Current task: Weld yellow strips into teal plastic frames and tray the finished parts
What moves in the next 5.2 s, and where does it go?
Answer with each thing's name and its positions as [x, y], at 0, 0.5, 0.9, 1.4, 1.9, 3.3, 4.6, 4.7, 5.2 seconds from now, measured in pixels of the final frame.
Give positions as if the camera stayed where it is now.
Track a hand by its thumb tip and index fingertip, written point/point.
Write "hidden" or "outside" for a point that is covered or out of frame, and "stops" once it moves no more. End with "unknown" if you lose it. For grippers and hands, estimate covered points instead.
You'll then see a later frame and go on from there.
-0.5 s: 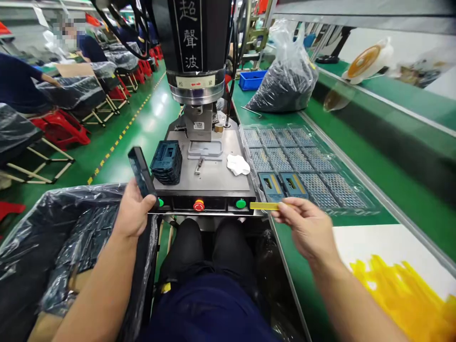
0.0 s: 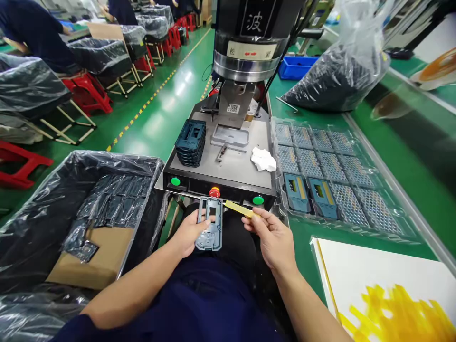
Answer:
teal plastic frame: [209, 224] [227, 231] [229, 231] [230, 234] [231, 233] [235, 134] stops
yellow strip: [239, 209] [226, 218] [224, 219] [228, 221] [223, 223] [232, 135] [229, 136] [229, 136] hidden
left hand: [215, 220]/[212, 213] [221, 215]/[227, 218] [223, 219]/[228, 221] [225, 219]/[229, 219] [223, 220]/[228, 216] [181, 204]/[185, 203] [192, 202]/[184, 184] [190, 199]/[182, 183] [159, 202]/[148, 198]
right hand: [253, 216]/[252, 209] [228, 234]/[223, 230] [224, 235]/[222, 231] [226, 237]/[226, 234] [220, 238]/[223, 232] [245, 142]/[241, 133] [252, 199]/[252, 205] [250, 201]/[250, 207] [251, 211]/[249, 215]

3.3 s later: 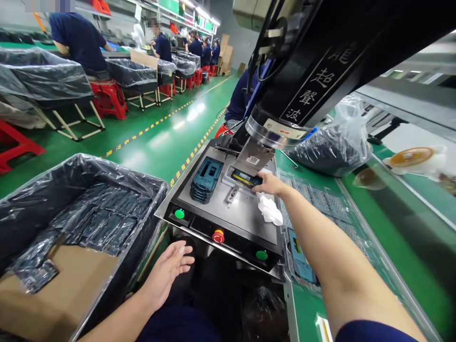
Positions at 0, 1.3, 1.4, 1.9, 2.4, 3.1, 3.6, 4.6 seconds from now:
left hand: [183, 246]/[185, 243] [192, 241]/[186, 217] [190, 238]/[184, 216] [152, 230]/[140, 221] [147, 231]/[140, 231] stops
right hand: [254, 189]/[250, 178] [255, 252]/[254, 259] [254, 255]/[252, 261] [253, 267]/[249, 270] [256, 261]/[252, 262] [247, 189]/[251, 185] [241, 182]/[243, 182] [244, 185]/[243, 188]

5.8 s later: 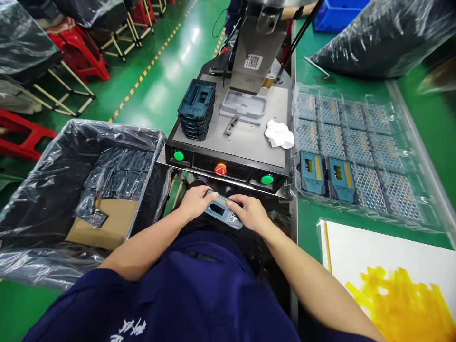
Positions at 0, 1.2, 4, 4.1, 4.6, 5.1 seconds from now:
teal plastic frame: [223, 211] [362, 163] [380, 187] stops
yellow strip: [222, 202] [378, 153] [388, 182] stops
teal plastic frame: [197, 99] [197, 99] [198, 93] [186, 71] [199, 191] [223, 200]
yellow strip: hidden hidden hidden [349, 214] [259, 183] [245, 190]
right hand: [228, 202]/[226, 203] [344, 188]/[372, 171] unknown

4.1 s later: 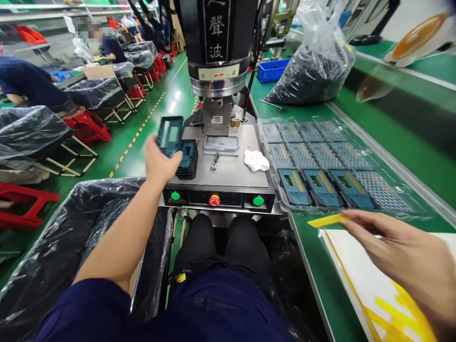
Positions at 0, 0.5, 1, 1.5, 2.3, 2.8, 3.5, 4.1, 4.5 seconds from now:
teal plastic frame: [170, 136] [196, 227] [219, 231] [227, 234] [225, 229] [222, 208] [222, 144] [220, 141] [219, 143]
yellow strip: [328, 220] [246, 208] [236, 217] [222, 223] [218, 223] [219, 213] [222, 146] [222, 144] [218, 145]
left hand: [181, 154]/[157, 136] [201, 223]/[197, 223] [210, 220]/[219, 221] [219, 224]/[226, 221] [220, 226]/[224, 224] [215, 223]/[215, 213] [163, 228]/[150, 219] stops
right hand: [340, 220]/[339, 213] [256, 212]/[254, 209] [245, 220]/[248, 218] [232, 240]/[221, 236] [221, 249]/[217, 238] [234, 224]/[230, 196] [231, 152]/[230, 142] [225, 146]/[228, 144] [218, 150]/[218, 149]

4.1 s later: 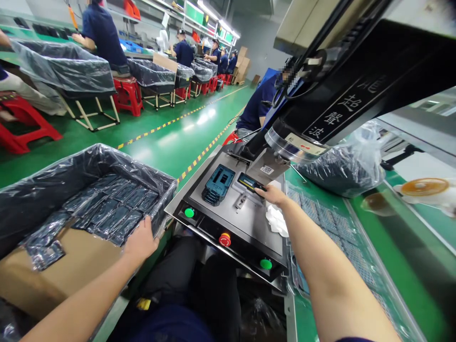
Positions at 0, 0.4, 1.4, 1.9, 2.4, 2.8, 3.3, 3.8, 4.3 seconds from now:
teal plastic frame: [252, 183] [252, 184] [258, 190] [258, 190] [258, 190] [258, 190] [257, 187] [255, 184] [275, 221]
yellow strip: [250, 185] [247, 185] [252, 188] hidden hidden hidden hidden [252, 185] [268, 212]
left hand: [156, 235]/[148, 217] [156, 235]/[147, 217] [192, 236]/[193, 217] [157, 224]/[147, 216] [156, 226]/[148, 223] [156, 226]/[149, 224] [156, 226]/[149, 223] [156, 226]/[149, 223] [157, 226]/[147, 219]
right hand: [254, 190]/[256, 189] [246, 190]/[245, 188] [257, 263]/[255, 270] [264, 261]/[259, 267] [265, 208]/[264, 206] [257, 195]/[260, 193] [258, 190]/[262, 188] [263, 193]/[261, 193] [279, 219]/[276, 217]

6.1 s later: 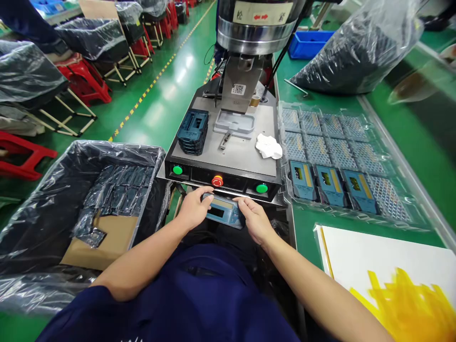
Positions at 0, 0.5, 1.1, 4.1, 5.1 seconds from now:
teal plastic frame: [222, 210] [223, 210] [223, 209] [394, 197] [394, 197]
yellow strip: [223, 203] [223, 203] [223, 202] [401, 193] [401, 193]
teal plastic frame: [194, 125] [194, 125] [194, 125] [191, 179] [216, 203]
yellow strip: hidden hidden hidden [350, 235] [238, 203]
left hand: [214, 196]/[215, 189] [220, 196]/[219, 191] [220, 193]/[215, 188] [192, 201]/[201, 180] [223, 230]/[212, 196]
right hand: [237, 199]/[231, 201] [234, 202]/[235, 203] [235, 230]/[231, 200] [377, 234]/[371, 227] [254, 215]/[247, 213]

